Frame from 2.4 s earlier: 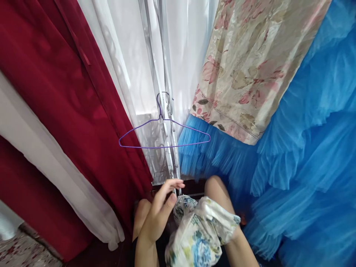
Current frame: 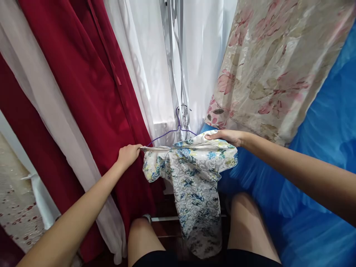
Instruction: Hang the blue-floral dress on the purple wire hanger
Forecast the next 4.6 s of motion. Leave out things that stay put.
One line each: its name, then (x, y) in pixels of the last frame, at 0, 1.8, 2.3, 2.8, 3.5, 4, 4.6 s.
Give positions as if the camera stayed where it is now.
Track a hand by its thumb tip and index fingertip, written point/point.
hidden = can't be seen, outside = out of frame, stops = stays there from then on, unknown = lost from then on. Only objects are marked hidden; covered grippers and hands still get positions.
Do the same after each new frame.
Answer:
white dress with blue floral print: (190, 182) hidden (151, 203) (198, 187) (189, 187) (191, 187) (195, 187)
purple wire hanger: (178, 136) hidden (187, 157) (208, 131) (196, 137) (200, 137) (200, 137)
right hand: (205, 139)/(202, 143) (195, 184)/(185, 148) (203, 194)/(197, 161) (224, 160)/(228, 135) (215, 183)/(215, 177) (209, 193)/(213, 201) (217, 201)/(219, 210)

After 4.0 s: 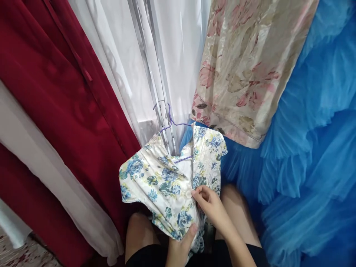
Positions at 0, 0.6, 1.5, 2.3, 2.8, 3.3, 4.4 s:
white dress with blue floral print: (175, 185) (178, 185) (182, 172) (174, 178) (175, 188) (188, 178) (226, 256)
left hand: (193, 222)/(187, 209) (182, 214)/(174, 205) (193, 206)/(192, 204) (189, 229)/(196, 227) (161, 137)/(164, 140) (145, 182)/(144, 181) outside/(207, 260)
right hand: (192, 191)/(196, 198) (198, 198)/(201, 207) (191, 205)/(194, 214) (172, 144)/(174, 151) (176, 157)/(180, 161) (194, 173)/(194, 177) outside/(238, 262)

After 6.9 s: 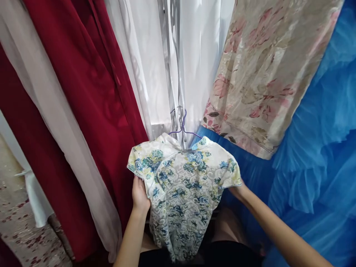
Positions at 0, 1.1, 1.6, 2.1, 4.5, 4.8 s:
white dress with blue floral print: (184, 189) (153, 233) (167, 204) (173, 189) (173, 181) (175, 178)
purple wire hanger: (184, 135) (106, 217) (160, 157) (174, 140) stops
right hand: (230, 160)/(221, 160) outside/(164, 258) unknown

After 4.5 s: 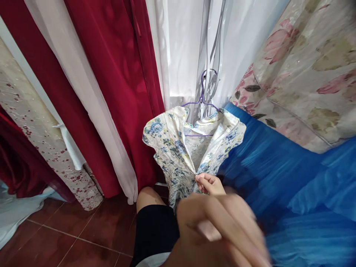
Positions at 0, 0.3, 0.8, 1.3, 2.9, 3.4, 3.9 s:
white dress with blue floral print: (189, 156) (192, 154) (188, 158) (196, 163) (218, 206) (227, 210) (229, 168)
right hand: (196, 176)/(200, 185) (197, 175)/(200, 185) (202, 124)/(201, 132) (208, 122)/(206, 129) (220, 200)/(210, 188) unknown

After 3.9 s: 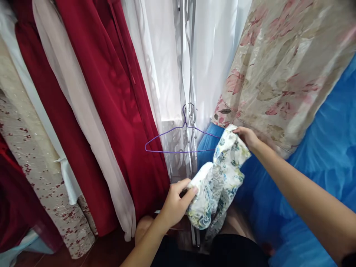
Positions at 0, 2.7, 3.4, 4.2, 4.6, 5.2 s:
white dress with blue floral print: (217, 182) (190, 175) (193, 179) (195, 182) (201, 173) (196, 173)
purple wire hanger: (185, 137) (199, 125) (199, 134) stops
left hand: (197, 187)/(192, 198) (174, 180)/(177, 176) unknown
right hand: (233, 131)/(230, 136) (227, 151)/(228, 136) (201, 192)/(215, 203) (212, 199)/(218, 211) (218, 206)/(226, 218) (215, 179)/(213, 186)

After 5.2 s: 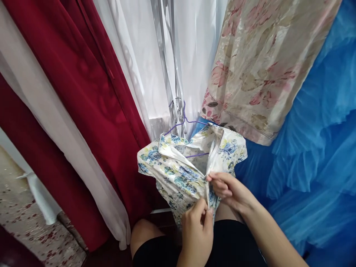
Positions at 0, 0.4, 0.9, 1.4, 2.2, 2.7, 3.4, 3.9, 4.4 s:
white dress with blue floral print: (189, 171) (189, 169) (196, 176) (195, 154) (212, 172) (205, 203) outside (228, 198) (191, 181)
left hand: (208, 209)/(208, 219) (212, 211)/(217, 213) (196, 136)/(197, 138) (134, 152)/(139, 153) (212, 184)/(220, 188) (214, 228)/(221, 219) (191, 248)/(180, 247) (225, 214)/(223, 206) (137, 158)/(139, 158)
right hand: (208, 174)/(206, 181) (200, 131)/(198, 135) (199, 140)/(200, 145) (196, 164)/(199, 169) unknown

